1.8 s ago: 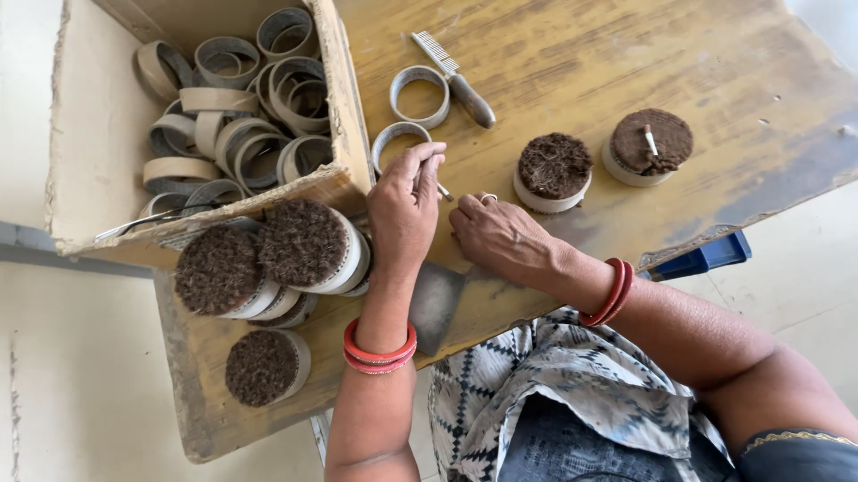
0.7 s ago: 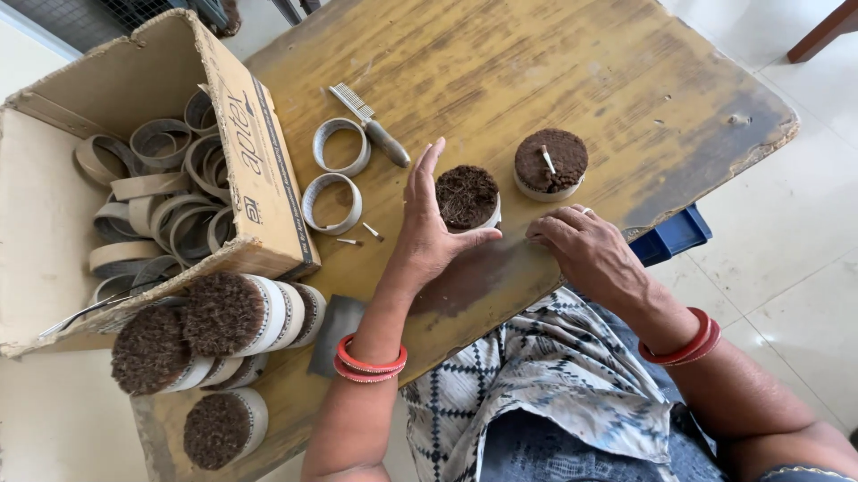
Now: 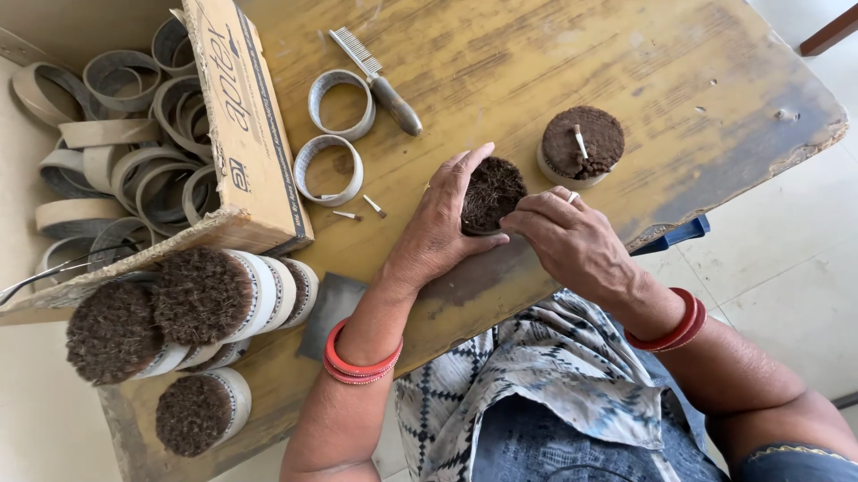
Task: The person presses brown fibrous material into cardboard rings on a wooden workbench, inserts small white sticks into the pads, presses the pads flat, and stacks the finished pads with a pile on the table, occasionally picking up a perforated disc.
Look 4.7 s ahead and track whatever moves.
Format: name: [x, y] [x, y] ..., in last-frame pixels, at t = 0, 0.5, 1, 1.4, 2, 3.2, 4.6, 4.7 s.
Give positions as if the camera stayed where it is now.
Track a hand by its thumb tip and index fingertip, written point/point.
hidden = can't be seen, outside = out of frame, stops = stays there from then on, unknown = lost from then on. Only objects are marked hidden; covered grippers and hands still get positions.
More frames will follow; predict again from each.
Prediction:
cardboard ring packed with brown bristles: [491, 195] [493, 198] [494, 201] [481, 208] [498, 205] [498, 202] [493, 208] [499, 211]
small white stick with brown tip: [346, 216] [346, 216] [346, 216] [346, 216] hidden [547, 245] hidden hidden
small white stick with brown tip: [374, 206] [374, 206] [374, 206] [374, 206] hidden [549, 236] hidden hidden
left hand: [506, 244]/[485, 145] [514, 246]/[487, 154] [510, 250]/[478, 149] [497, 253]/[458, 145] [294, 170]/[290, 143] [522, 252]/[484, 138] [523, 255]/[466, 129] [520, 258]/[474, 134]
right hand: [525, 234]/[507, 220] [525, 240]/[503, 229] [520, 245]/[502, 232] [470, 273]/[479, 169] [363, 221]/[359, 214] [564, 247]/[560, 238] [501, 299]/[488, 191] [502, 279]/[515, 162]

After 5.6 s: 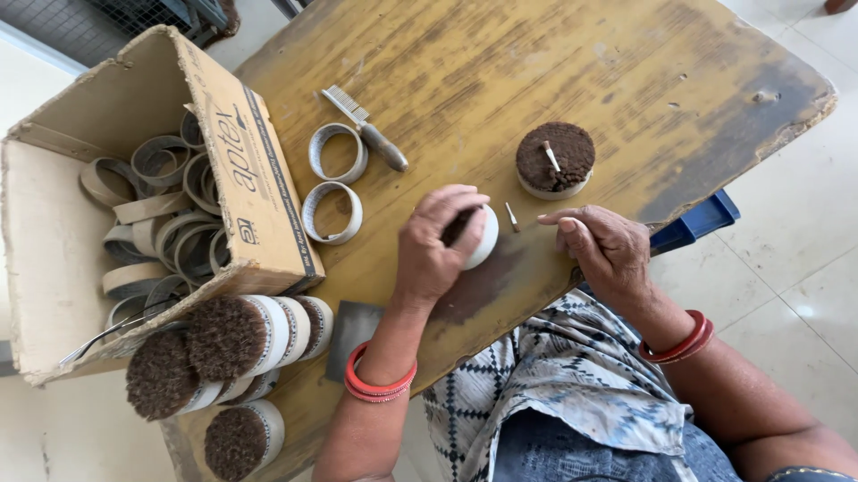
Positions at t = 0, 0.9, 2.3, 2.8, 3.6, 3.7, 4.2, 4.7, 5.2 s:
cardboard ring packed with brown bristles: [471, 234] [424, 243] [424, 243] [424, 243] [447, 233] [446, 233] [443, 240] [440, 237] [450, 233]
small white stick with brown tip: hidden hidden [542, 234] [528, 242] [503, 256] [478, 269] hidden hidden hidden
left hand: [480, 214]/[480, 199] [451, 226]/[446, 203] unknown
right hand: [563, 218]/[547, 217] [562, 205]/[594, 188] [561, 226]/[536, 212] [557, 247]/[538, 231] [518, 264]/[510, 244] [497, 270]/[489, 258] [474, 265]/[463, 253] [463, 265]/[439, 237] [560, 227]/[534, 220]

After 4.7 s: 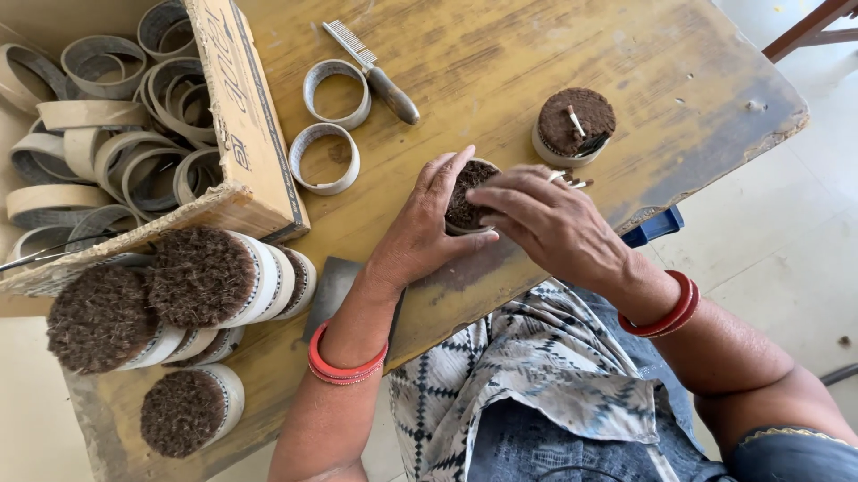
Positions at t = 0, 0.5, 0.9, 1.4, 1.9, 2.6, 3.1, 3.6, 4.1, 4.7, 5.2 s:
small white stick with brown tip: hidden hidden [549, 213] [521, 219] [492, 226] hidden hidden hidden hidden hidden hidden
small white stick with brown tip: hidden hidden hidden hidden [589, 186] [589, 186] [550, 203] [541, 210] [528, 223] hidden hidden
left hand: [493, 244]/[469, 148] [497, 241]/[457, 136] [495, 239]/[458, 135] [496, 243]/[464, 139] [491, 246]/[471, 144] [490, 240]/[462, 140] [497, 240]/[460, 134] [498, 238]/[461, 134] [497, 238]/[462, 135] [497, 240]/[463, 136] [495, 244]/[471, 139]
right hand: [493, 229]/[476, 194] [590, 203]/[567, 193] [576, 220]/[558, 197] [558, 214]/[560, 200] [516, 233]/[498, 213] [483, 291]/[464, 205] [588, 221]/[569, 200] [570, 213]/[551, 191] [552, 239]/[557, 225] [575, 227]/[573, 212] [522, 233]/[503, 219]

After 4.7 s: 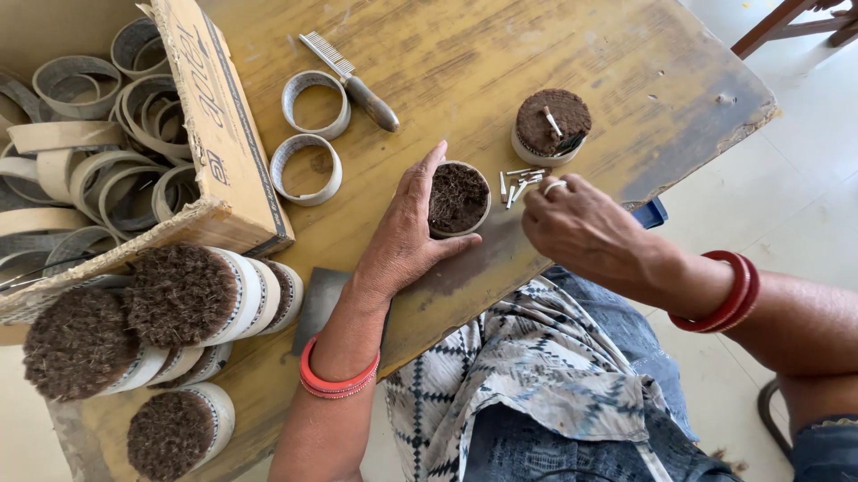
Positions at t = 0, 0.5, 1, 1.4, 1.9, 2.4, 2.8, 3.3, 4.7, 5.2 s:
small white stick with brown tip: hidden hidden hidden hidden [537, 182] [537, 182] hidden hidden [528, 198] [475, 230]
right hand: [554, 226]/[551, 211] [501, 234]/[482, 222] [493, 233]/[475, 224] [550, 188]/[524, 185] [544, 225]/[526, 202] [548, 238]/[532, 219] [524, 225]/[529, 209] [511, 230]/[489, 214] [549, 203]/[547, 197] [493, 232]/[481, 221]

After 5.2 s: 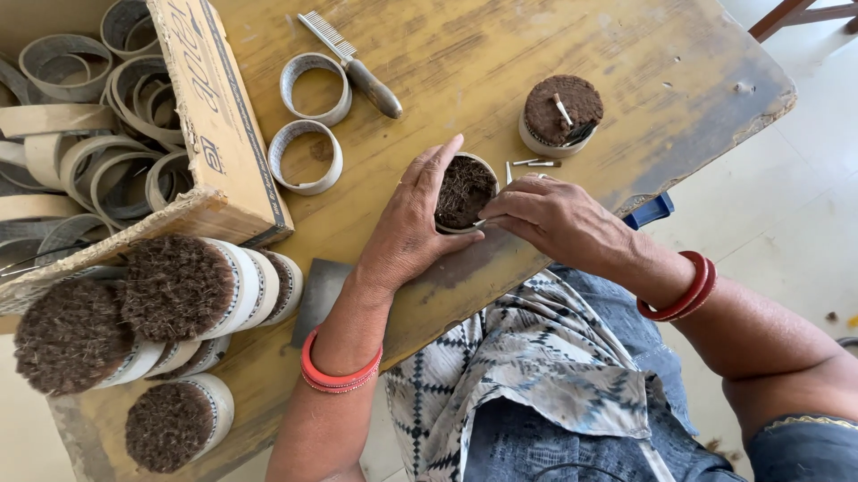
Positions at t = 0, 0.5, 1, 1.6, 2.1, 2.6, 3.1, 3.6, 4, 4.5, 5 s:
cardboard ring packed with brown bristles: [465, 193] [467, 195] [461, 187] [465, 199] [461, 189] [465, 193] [462, 195] [464, 194] [450, 186] [462, 174] [459, 183]
small white stick with brown tip: [526, 162] [526, 162] [526, 162] [516, 162] [548, 190] hidden hidden hidden hidden hidden hidden
left hand: [483, 241]/[450, 133] [487, 246]/[462, 143] [483, 235]/[435, 130] [487, 248]/[450, 130] [488, 236]/[441, 121] [481, 243]/[454, 129] [486, 245]/[449, 128] [488, 243]/[437, 121] [483, 228]/[406, 113] [484, 221]/[422, 114] [463, 221]/[432, 143]
right hand: [499, 224]/[487, 213] [508, 234]/[482, 220] [549, 167]/[533, 145] [537, 175]/[529, 160] [533, 193]/[538, 178] [514, 217]/[499, 207] [516, 214]/[483, 207] [476, 242]/[471, 133] [523, 169]/[515, 137] [524, 192]/[513, 163] [482, 216]/[454, 120]

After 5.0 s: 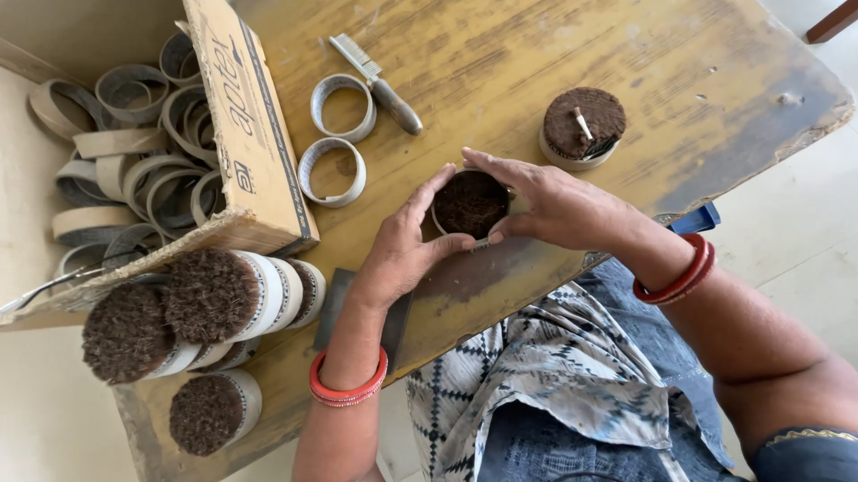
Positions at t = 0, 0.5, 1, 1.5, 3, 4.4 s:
cardboard ring packed with brown bristles: [472, 208] [477, 215] [469, 235] [465, 232] [469, 229] [455, 232]
left hand: [475, 245]/[448, 169] [478, 253]/[447, 175] [458, 275]/[450, 197] [443, 256]/[440, 193] [461, 272]/[452, 196] [443, 268]/[429, 193]
right hand: [493, 240]/[467, 149] [504, 247]/[486, 166] [493, 274]/[453, 193] [495, 267]/[455, 190] [498, 265]/[463, 190] [476, 262]/[436, 196]

